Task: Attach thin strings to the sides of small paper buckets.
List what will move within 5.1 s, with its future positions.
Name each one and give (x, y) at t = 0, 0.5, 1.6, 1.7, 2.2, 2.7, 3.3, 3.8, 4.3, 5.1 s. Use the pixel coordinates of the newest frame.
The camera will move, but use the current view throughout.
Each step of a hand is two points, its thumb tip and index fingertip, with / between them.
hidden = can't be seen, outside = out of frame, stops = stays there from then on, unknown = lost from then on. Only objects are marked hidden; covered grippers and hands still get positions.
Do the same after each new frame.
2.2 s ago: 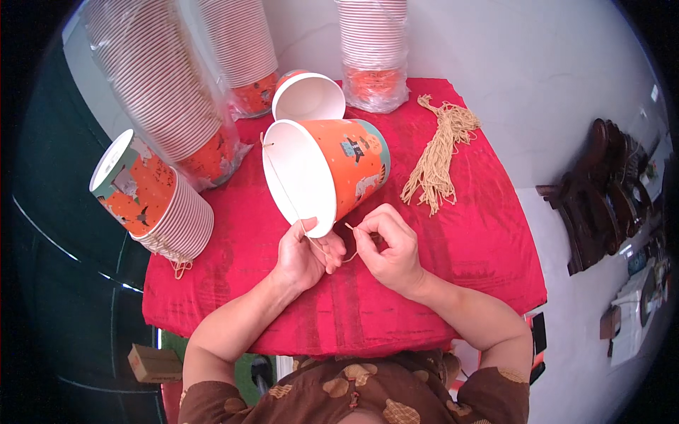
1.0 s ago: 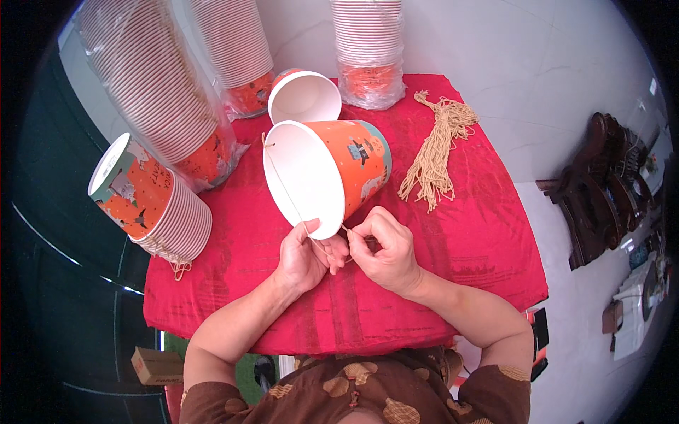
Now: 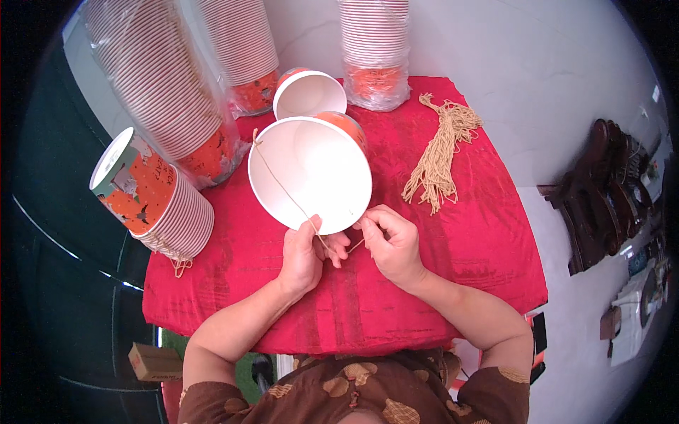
orange paper bucket: (312, 172) (339, 169) (304, 204) (304, 204) (303, 203) (312, 197) stops
thin tan string: (312, 225) (337, 233) (326, 298) (325, 297) (328, 281) (341, 257) (326, 249) (347, 252) (335, 269) (333, 268)
left hand: (313, 215)/(338, 225) (336, 223)/(350, 244) (340, 237)/(340, 228) (342, 237)/(339, 230) (341, 238)/(336, 237) (345, 238)/(341, 243) (349, 249)/(346, 244) stops
right hand: (362, 221)/(360, 224) (369, 208)/(367, 223) (353, 230)/(352, 231) (354, 230)/(353, 231) (358, 224)/(367, 226) (364, 221)/(371, 228) (354, 255)/(353, 253) (361, 234)/(360, 232) (359, 236)/(354, 226) (355, 238)/(357, 234)

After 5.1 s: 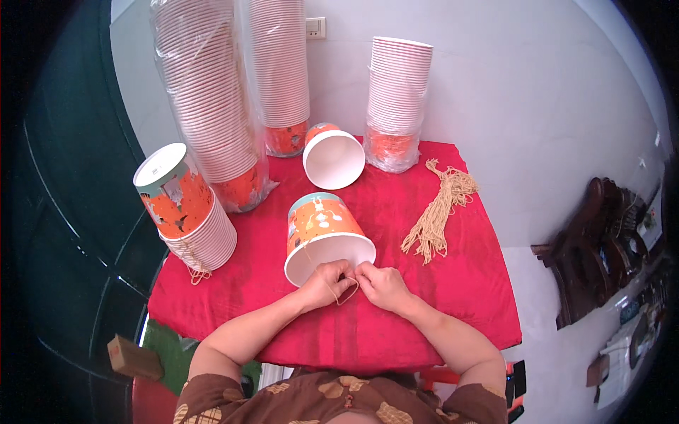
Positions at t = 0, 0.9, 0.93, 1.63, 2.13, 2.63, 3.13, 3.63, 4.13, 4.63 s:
right hand: (359, 276)/(361, 273) (357, 279)/(359, 275) (358, 280)/(359, 276) (360, 280)/(361, 278) (360, 274)/(363, 272) (356, 288)/(357, 293) (368, 276)/(368, 273) (363, 281)/(365, 279) (367, 271)/(364, 265) (364, 271)/(361, 265)

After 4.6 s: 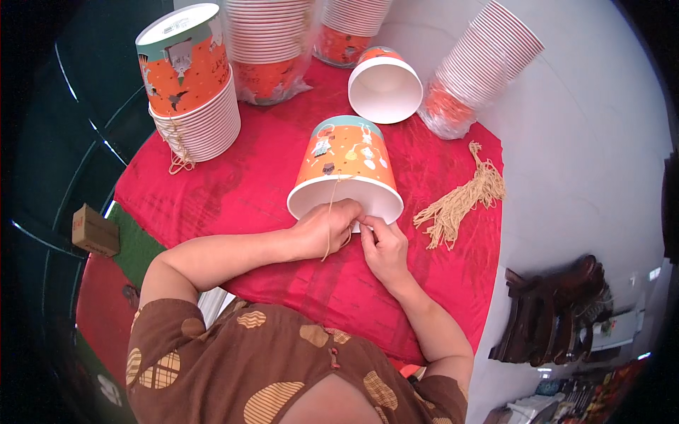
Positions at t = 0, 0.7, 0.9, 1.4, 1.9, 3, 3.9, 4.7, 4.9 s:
thin tan string: (325, 257) (325, 249) (324, 248) (323, 246) (328, 245) (330, 240) (331, 235) (354, 213) (352, 215)
right hand: (365, 226)/(365, 219) (367, 227)/(366, 213) (364, 229)/(363, 216) (360, 231)/(364, 227) (357, 238)/(361, 238) (360, 241)/(361, 238) (341, 248)/(350, 233) (358, 238)/(365, 229) (350, 240)/(359, 228)

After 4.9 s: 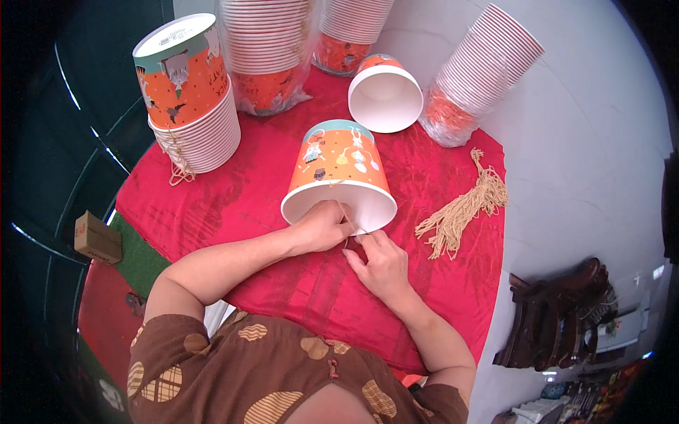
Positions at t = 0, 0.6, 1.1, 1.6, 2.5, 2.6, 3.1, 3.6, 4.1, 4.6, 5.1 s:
thin tan string: (352, 226) (350, 235) (351, 234) (352, 234) (342, 252) (342, 254) (344, 256) (343, 248) (345, 247) (343, 251) (344, 252)
left hand: (352, 226)/(345, 230) (353, 228)/(343, 232) (349, 244)/(349, 236) (349, 239)/(346, 234) (353, 231)/(349, 231) (355, 236)/(352, 236) (357, 240)/(354, 242) (356, 229)/(353, 234) (357, 225)/(353, 237) (348, 233)/(350, 227) (349, 238)/(346, 235)
right hand: (350, 252)/(359, 239) (358, 249)/(363, 251) (361, 243)/(362, 244) (363, 244)/(362, 241) (392, 243)/(382, 245) (391, 237)/(386, 238) (364, 243)/(368, 229) (359, 241)/(363, 234) stops

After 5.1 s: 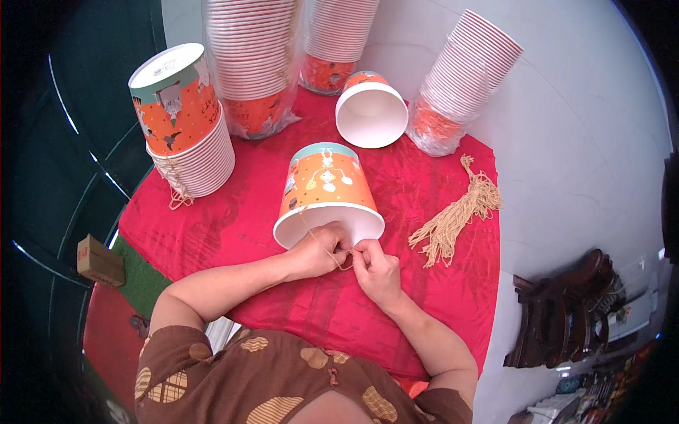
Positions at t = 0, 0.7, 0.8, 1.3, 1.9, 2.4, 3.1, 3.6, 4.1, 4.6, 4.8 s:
orange paper bucket: (328, 195) (330, 195) (330, 195) (329, 195) (327, 195) (325, 194) (324, 194) (326, 195) (333, 194) (395, 178) (372, 185)
thin tan string: (339, 266) (339, 264) (340, 264) (339, 263) (337, 261) (336, 258) (335, 256) (335, 256) (340, 262) (379, 242) (361, 249)
left hand: (343, 252)/(341, 249) (344, 252)/(342, 250) (344, 253)/(342, 250) (343, 247)/(340, 247) (340, 250)/(337, 249) (339, 247)/(334, 246) (335, 240)/(333, 241) (335, 238)/(332, 239) (340, 250)/(338, 246) (314, 224)/(322, 226) (315, 201)/(331, 185)
right hand: (356, 252)/(360, 250) (354, 254)/(355, 252) (355, 254)/(355, 252) (354, 252)/(354, 251) (351, 255)/(355, 253) (352, 261)/(356, 258) (358, 265)/(355, 258) (358, 266)/(355, 262) (365, 240)/(366, 253) (408, 225)/(396, 234) (400, 227)/(389, 239)

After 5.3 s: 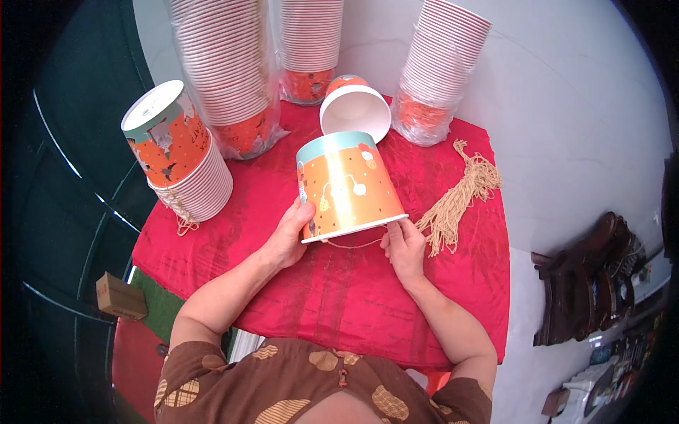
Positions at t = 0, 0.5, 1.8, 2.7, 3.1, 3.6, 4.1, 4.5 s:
orange paper bucket: (348, 188) (359, 204) (331, 182) (346, 193) (347, 197) (327, 177) (343, 187) (354, 203)
thin tan string: (353, 247) (344, 268) (340, 252) (335, 272) (335, 276) (342, 244) (349, 242) (332, 268)
left hand: (310, 203)/(323, 190) (322, 229)/(328, 193) (314, 206)/(302, 177) (350, 236)/(298, 182) (344, 230)/(304, 183) (295, 190)/(306, 178) (296, 194)/(321, 191) (315, 214)/(327, 196)
right hand: (391, 220)/(384, 226) (390, 226)/(384, 224) (377, 232)/(382, 219) (359, 252)/(358, 263) (352, 255)/(351, 264) (378, 235)/(380, 227) (389, 221)/(392, 215) (389, 227)/(392, 228)

